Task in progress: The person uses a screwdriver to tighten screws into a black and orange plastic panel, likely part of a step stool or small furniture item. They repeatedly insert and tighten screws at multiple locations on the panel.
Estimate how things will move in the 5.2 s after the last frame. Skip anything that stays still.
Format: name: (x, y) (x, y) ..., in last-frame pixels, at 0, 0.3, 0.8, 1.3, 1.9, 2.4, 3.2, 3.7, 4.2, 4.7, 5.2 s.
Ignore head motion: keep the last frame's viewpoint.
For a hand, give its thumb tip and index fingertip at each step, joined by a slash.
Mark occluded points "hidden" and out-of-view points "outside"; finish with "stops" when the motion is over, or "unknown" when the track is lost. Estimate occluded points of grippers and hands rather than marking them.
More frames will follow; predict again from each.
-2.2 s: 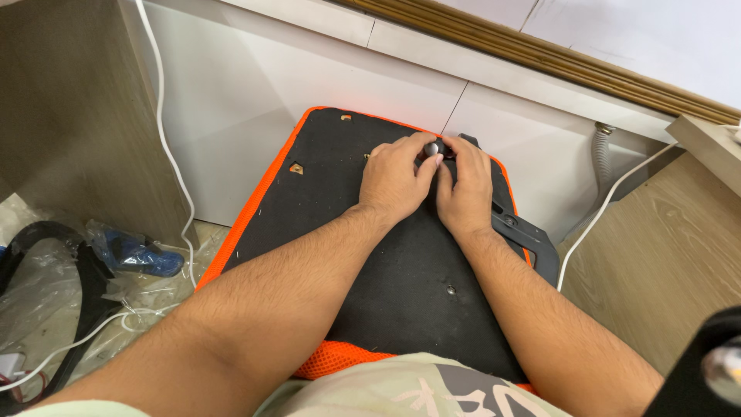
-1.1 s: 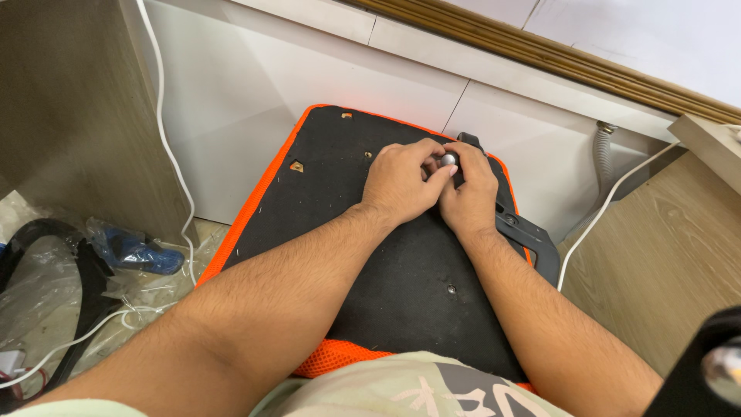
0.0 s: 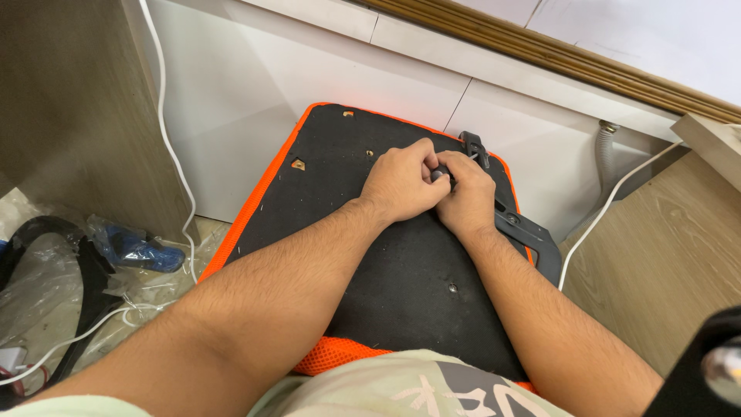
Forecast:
black and red screwdriver with silver cap: (441, 175) (460, 161) (453, 153) (431, 150) (460, 157) (455, 148) (446, 156) (449, 152) (440, 160) (440, 164) (448, 150)
left hand: (442, 180)/(431, 173) (462, 170)/(468, 149) (452, 160)/(449, 144) (426, 156)/(421, 146) (461, 166)/(458, 149) (450, 156)/(451, 137) (447, 164)/(432, 164) (448, 160)/(452, 141) (445, 163)/(437, 158) (444, 168)/(435, 162) (447, 159)/(444, 139)
right hand: (437, 175)/(434, 161) (449, 161)/(460, 146) (450, 162)/(456, 136) (437, 170)/(448, 142) (455, 160)/(466, 138) (450, 164)/(466, 129) (444, 165)/(452, 137) (450, 160)/(456, 139) (440, 166)/(445, 150) (438, 167)/(445, 154) (446, 162)/(467, 137)

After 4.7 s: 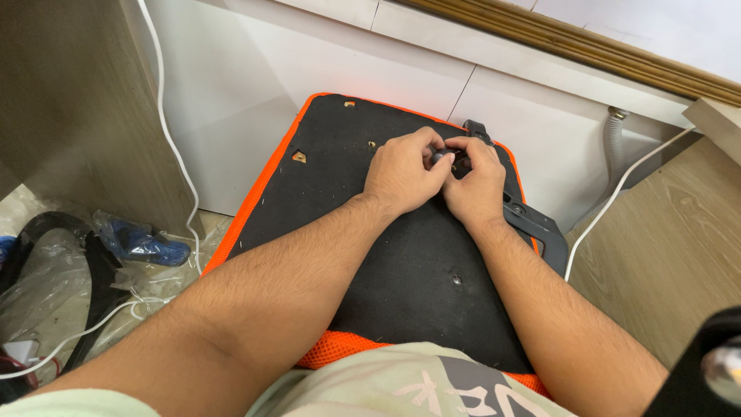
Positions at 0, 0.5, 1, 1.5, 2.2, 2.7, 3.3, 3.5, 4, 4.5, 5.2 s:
black and red screwdriver with silver cap: (443, 156) (451, 142) (459, 146) (458, 146) (459, 144) (461, 145) (452, 154) (447, 157) (456, 154) (453, 156) (462, 149)
left hand: (448, 160)/(438, 155) (451, 151)/(447, 131) (462, 154)/(446, 146) (462, 154)/(456, 140) (458, 155)/(459, 134) (461, 157)/(464, 135) (456, 153)/(454, 145) (453, 157)/(450, 145) (454, 166)/(447, 154) (453, 166)/(448, 154) (462, 162)/(451, 151)
right hand: (441, 160)/(449, 146) (449, 154)/(471, 128) (451, 153)/(467, 138) (453, 153)/(462, 136) (455, 154)/(463, 131) (455, 152)/(464, 131) (447, 157)/(453, 142) (445, 159)/(451, 144) (449, 157)/(456, 142) (448, 159)/(455, 143) (457, 155)/(470, 139)

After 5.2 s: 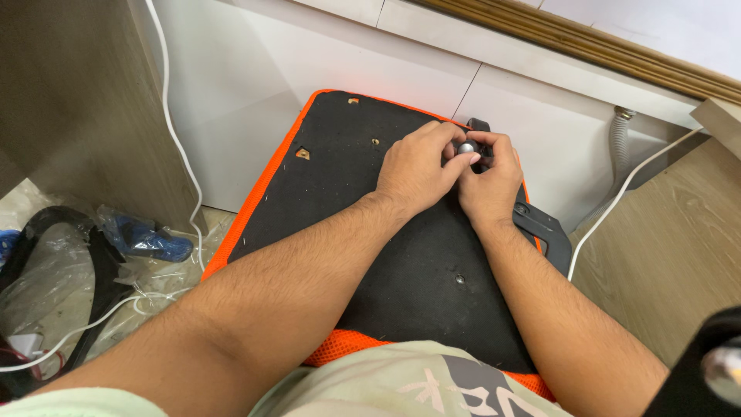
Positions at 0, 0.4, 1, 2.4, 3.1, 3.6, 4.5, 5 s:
black and red screwdriver with silver cap: (467, 148) (467, 149) (460, 150) (440, 152) (446, 148) (444, 156) (443, 155) (434, 158)
left hand: (467, 161)/(456, 150) (466, 157)/(467, 141) (465, 159)/(451, 150) (442, 163)/(436, 148) (443, 157)/(443, 136) (442, 165)/(435, 154) (445, 165)/(437, 155) (438, 164)/(427, 158)
right hand: (461, 154)/(475, 138) (461, 155)/(465, 134) (454, 154)/(459, 139) (440, 160)/(442, 140) (444, 157)/(450, 134) (443, 164)/(448, 143) (444, 161)/(444, 141) (440, 164)/(438, 147)

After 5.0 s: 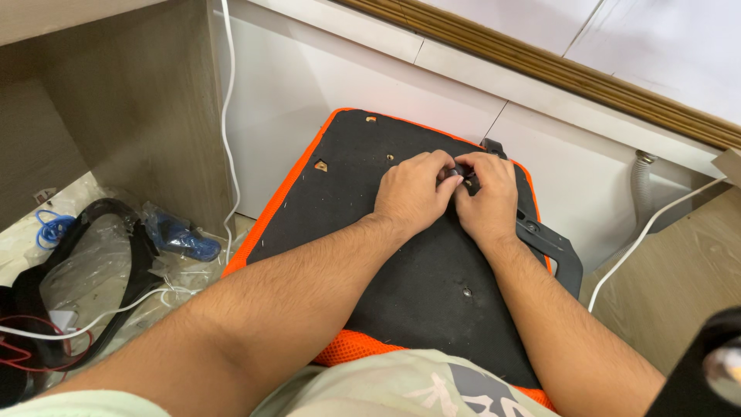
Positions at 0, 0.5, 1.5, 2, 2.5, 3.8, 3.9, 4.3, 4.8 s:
black and red screwdriver with silver cap: (454, 174) (457, 173) (457, 167) (459, 171) (460, 174) (468, 175) stops
left hand: (457, 179)/(447, 173) (459, 182)/(452, 172) (457, 174)/(456, 157) (460, 180)/(455, 161) (460, 184)/(453, 171) (470, 182)/(467, 167) (467, 181)/(467, 169) (468, 181)/(469, 166) (468, 179)/(462, 160)
right hand: (460, 179)/(458, 163) (460, 180)/(462, 162) (461, 178)/(466, 156) (463, 182)/(467, 160) (462, 181)/(473, 163) (468, 179)/(473, 161) (467, 180)/(469, 160) (469, 179)/(473, 158) (470, 179)/(478, 158)

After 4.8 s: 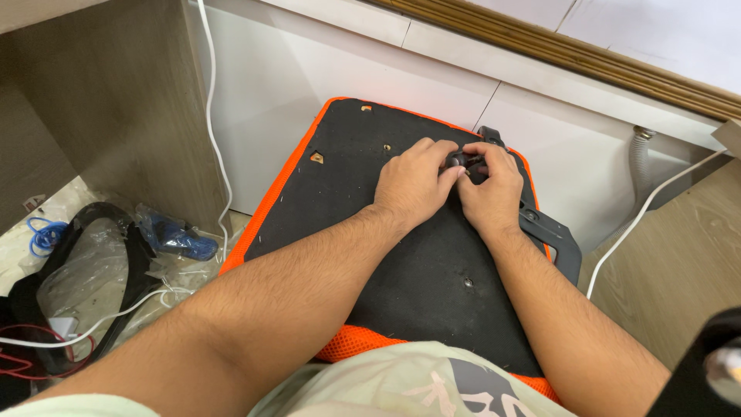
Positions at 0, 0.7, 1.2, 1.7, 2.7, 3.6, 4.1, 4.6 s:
black and red screwdriver with silver cap: (459, 161) (465, 162) (474, 163) (488, 169) (467, 160) stops
left hand: (458, 170)/(452, 150) (465, 170)/(458, 156) (472, 177)/(467, 161) (481, 209)/(492, 156) (463, 164)/(453, 163) (465, 170)/(457, 162) (466, 171)/(459, 164) (466, 169)/(462, 158)
right hand: (461, 169)/(468, 147) (463, 168)/(473, 149) (466, 168)/(472, 147) (478, 160)/(482, 151) (466, 168)/(468, 139) stops

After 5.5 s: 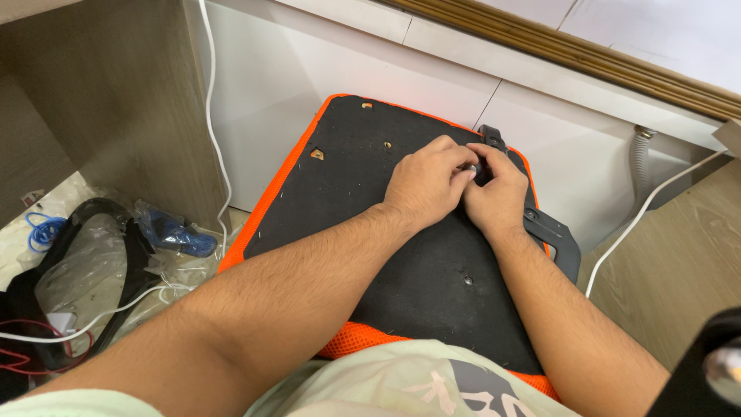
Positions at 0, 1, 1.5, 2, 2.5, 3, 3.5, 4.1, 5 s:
black and red screwdriver with silver cap: (475, 168) (517, 152) (492, 153) (479, 156) (453, 160) (454, 161) (462, 161) (460, 161) (464, 152)
small black screw: hidden (444, 180) (444, 184) hidden hidden hidden (398, 146) stops
left hand: (468, 171)/(472, 165) (432, 172)/(424, 145) (449, 201)/(450, 180) (430, 167)/(427, 166) (388, 138)/(384, 138) (387, 139)/(391, 138) (391, 144)/(395, 145) (388, 151)/(393, 139) (394, 154)/(392, 142)
right hand: (465, 170)/(470, 147) (515, 144)/(527, 132) (500, 144)/(500, 139) (494, 147)/(486, 145) (464, 158)/(460, 156) (471, 156)/(468, 158) (482, 154)/(482, 155) (477, 154)/(478, 156) (482, 154)/(507, 132)

